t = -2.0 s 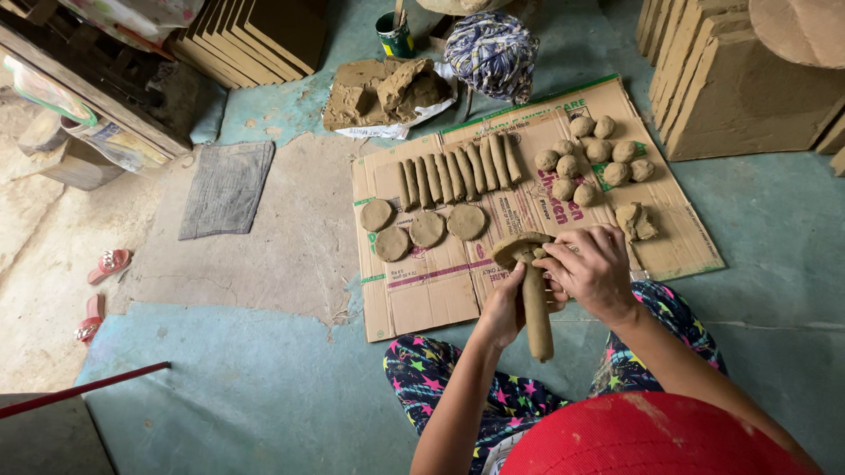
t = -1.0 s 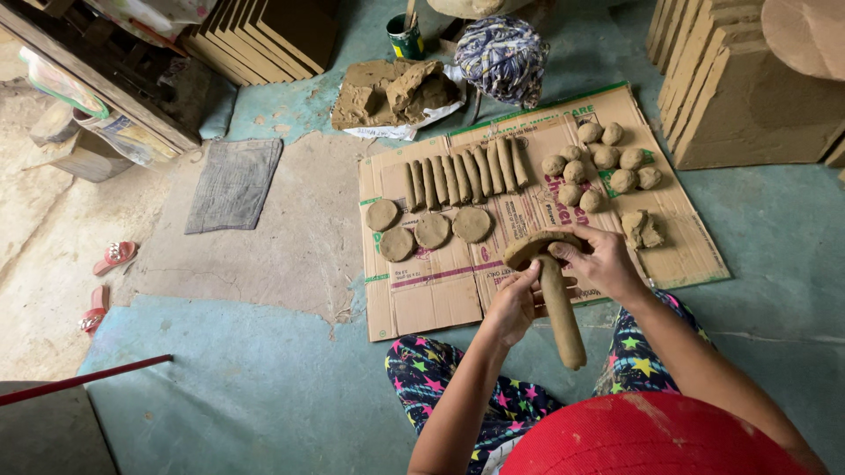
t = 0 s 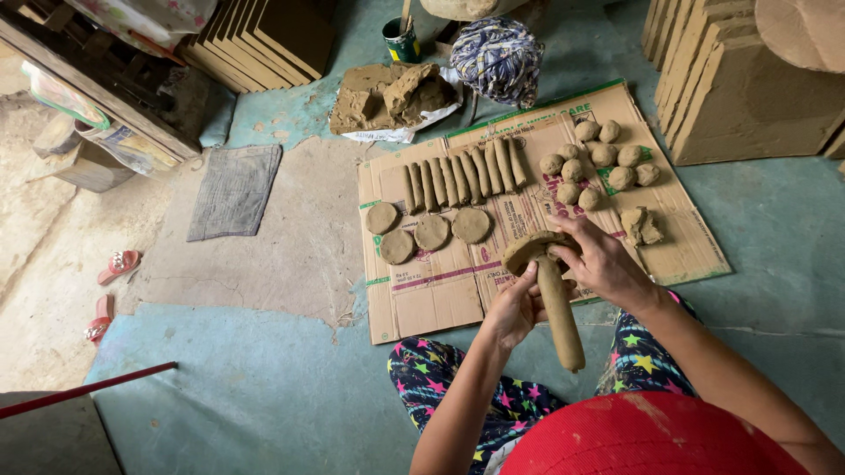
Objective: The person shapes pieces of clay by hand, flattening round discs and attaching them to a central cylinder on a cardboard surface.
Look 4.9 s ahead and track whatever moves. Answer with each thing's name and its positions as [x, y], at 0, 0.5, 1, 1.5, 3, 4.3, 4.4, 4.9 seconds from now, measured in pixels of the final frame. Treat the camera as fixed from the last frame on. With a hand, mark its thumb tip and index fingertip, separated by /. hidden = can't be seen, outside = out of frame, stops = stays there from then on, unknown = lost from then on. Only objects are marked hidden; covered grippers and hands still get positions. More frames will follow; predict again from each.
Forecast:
mushroom-shaped clay piece (disc on cylinder): [547, 270] [545, 270] [543, 271] [543, 272] [544, 278] [551, 281] [553, 281] [537, 296]
left hand: [528, 263]/[557, 270] [523, 264]/[557, 270] [522, 264]/[557, 272] [524, 264]/[556, 269] [526, 270]/[558, 276] [532, 274]/[570, 285] [534, 274]/[573, 285] [561, 313]/[551, 278]
right hand: [552, 251]/[550, 217] [555, 254]/[562, 216] [559, 274]/[547, 255] [568, 287]/[548, 261] [565, 248]/[568, 210] [560, 264]/[563, 229] [559, 260]/[561, 231] [541, 333]/[530, 272]

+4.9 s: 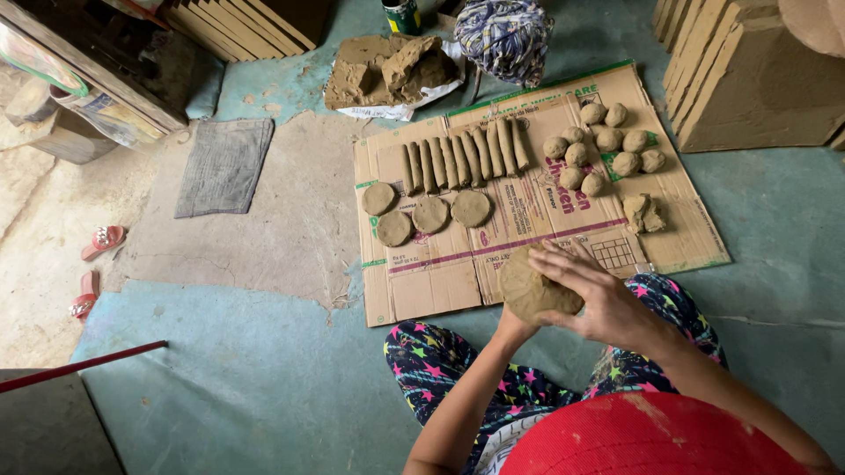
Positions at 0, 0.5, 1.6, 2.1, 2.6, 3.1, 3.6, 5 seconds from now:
left hand: [561, 301]/[552, 265] [558, 300]/[552, 273] [535, 273]/[537, 259] [539, 274]/[541, 262] [544, 277]/[540, 268] [540, 278]/[538, 268] [536, 278]/[533, 268] [554, 309]/[544, 276]
right hand: [544, 322]/[535, 260] [544, 301]/[533, 268] [519, 305]/[536, 260] [511, 301]/[547, 249] [538, 275]/[554, 260] [535, 277]/[549, 258] [535, 277]/[549, 258] [558, 310]/[552, 244]

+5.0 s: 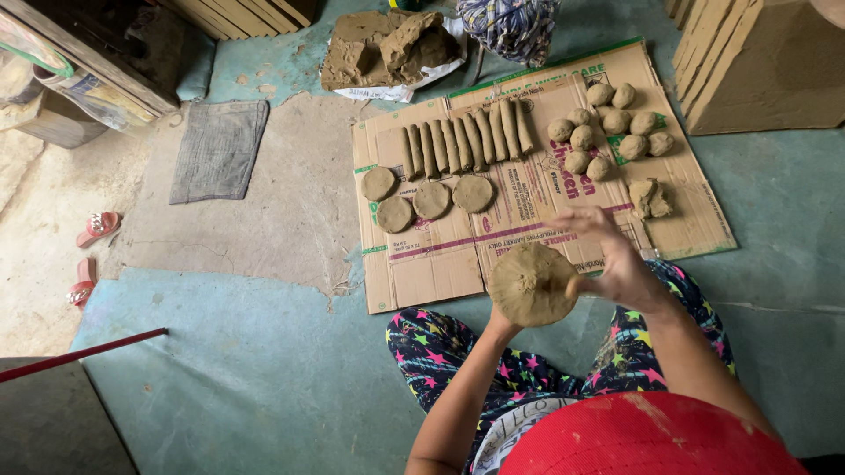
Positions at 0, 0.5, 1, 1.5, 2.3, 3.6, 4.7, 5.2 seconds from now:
mushroom-shaped clay piece (disc on cylinder): [533, 284] [538, 292] [542, 290] [546, 292] [539, 295] [539, 294] [492, 279] [505, 295]
left hand: [554, 294]/[545, 261] [561, 301]/[556, 264] [567, 306]/[565, 273] [561, 307]/[561, 273] [553, 301]/[554, 269] [552, 298]/[549, 269] [505, 283]/[495, 253] [517, 301]/[512, 271]
right hand: [559, 298]/[553, 230] [546, 309]/[537, 265] [553, 312]/[539, 257] [562, 319]/[551, 258] [562, 298]/[541, 271] [552, 284]/[552, 270] [505, 259]/[504, 227] [534, 315]/[515, 256]

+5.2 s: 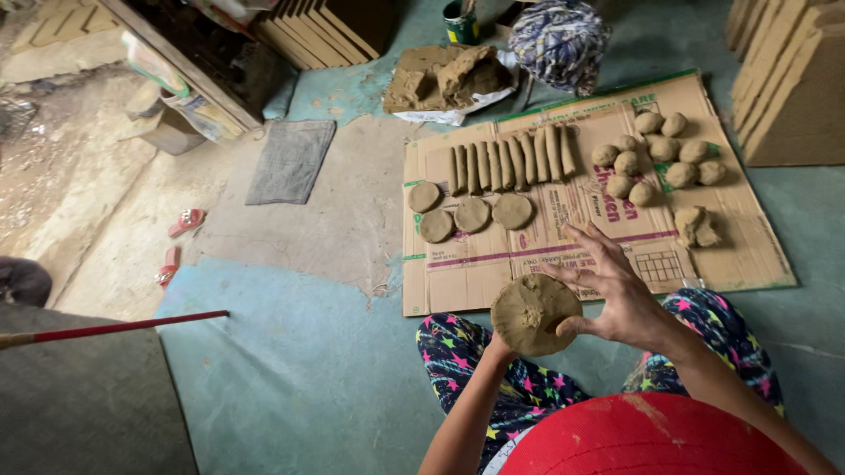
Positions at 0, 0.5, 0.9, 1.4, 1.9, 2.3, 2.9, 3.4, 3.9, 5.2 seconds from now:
mushroom-shaped clay piece (disc on cylinder): [536, 314] [555, 317] [560, 321] [569, 327] [571, 322] [567, 314] [556, 308] [572, 324] [573, 327] [546, 305]
left hand: [550, 326]/[547, 295] [584, 339]/[585, 304] [587, 344]/[591, 311] [599, 345]/[602, 314] [595, 345]/[596, 305] [598, 336]/[590, 296] [583, 324]/[575, 291] [584, 330]/[579, 302] [582, 335]/[580, 308] [575, 321]/[565, 289]
right hand: [560, 331]/[546, 272] [565, 336]/[551, 295] [572, 345]/[553, 317] [586, 355]/[560, 328] [582, 348]/[559, 326] [564, 333]/[567, 307] [569, 348]/[578, 331] [578, 314]/[586, 298] [569, 303]/[551, 265] [553, 325]/[571, 285]

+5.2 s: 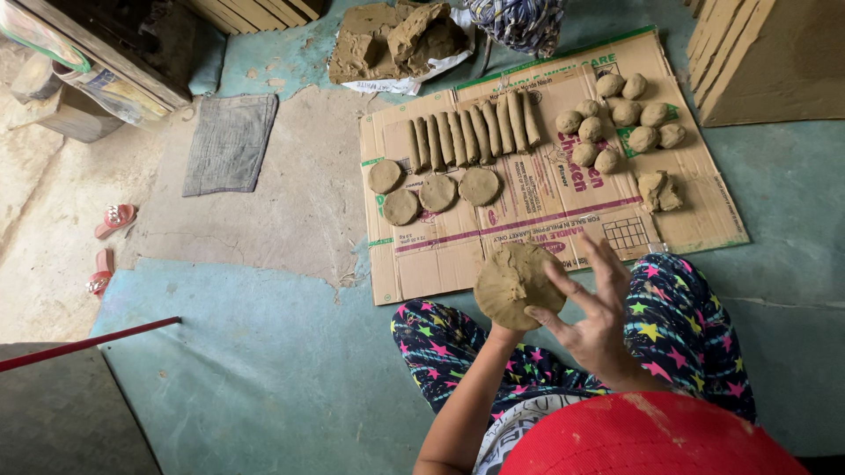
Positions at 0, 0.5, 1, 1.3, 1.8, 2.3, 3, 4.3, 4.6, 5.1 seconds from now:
mushroom-shaped clay piece (disc on cylinder): [520, 285] [527, 285] [531, 283] [540, 291] [546, 299] [560, 308] [545, 287] [532, 286] [541, 288] [534, 283]
left hand: [549, 294]/[538, 263] [558, 296]/[546, 256] [569, 300]/[560, 265] [574, 314]/[570, 278] [573, 318]/[565, 278] [569, 323]/[569, 277] [565, 312]/[556, 267] [541, 288]/[546, 261] [577, 305]/[577, 272] [534, 284]/[551, 257]
right hand: [529, 312]/[545, 268] [533, 305]/[541, 259] [533, 305]/[530, 274] [546, 316]/[536, 262] [557, 326]/[533, 277] [576, 335]/[540, 301] [551, 314]/[542, 267] [545, 307]/[545, 277] [548, 314]/[556, 254] [539, 305]/[553, 260]

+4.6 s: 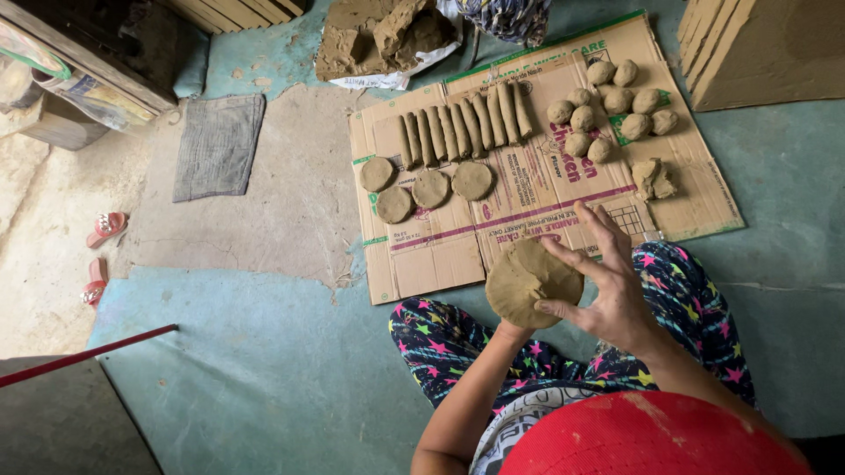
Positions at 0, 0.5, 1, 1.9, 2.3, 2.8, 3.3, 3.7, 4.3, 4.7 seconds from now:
mushroom-shaped clay piece (disc on cylinder): [533, 282] [526, 278] [520, 281] [525, 274] [531, 276] [535, 280] [534, 275] [532, 277] [533, 280] [522, 270]
left hand: [570, 297]/[569, 264] [527, 279]/[543, 251] [531, 263]/[545, 247] [527, 275]/[532, 249] [564, 287]/[548, 250] [543, 272]/[544, 248] [541, 266]/[545, 248] [554, 278]/[548, 247] [552, 286]/[553, 252] [520, 258]/[531, 244]
right hand: [541, 309]/[547, 249] [531, 301]/[544, 255] [533, 299]/[557, 255] [530, 294]/[531, 254] [532, 303]/[523, 268] [559, 338]/[527, 283] [555, 346]/[522, 292] [564, 352]/[533, 306] [578, 367]/[543, 327] [510, 311]/[568, 229]

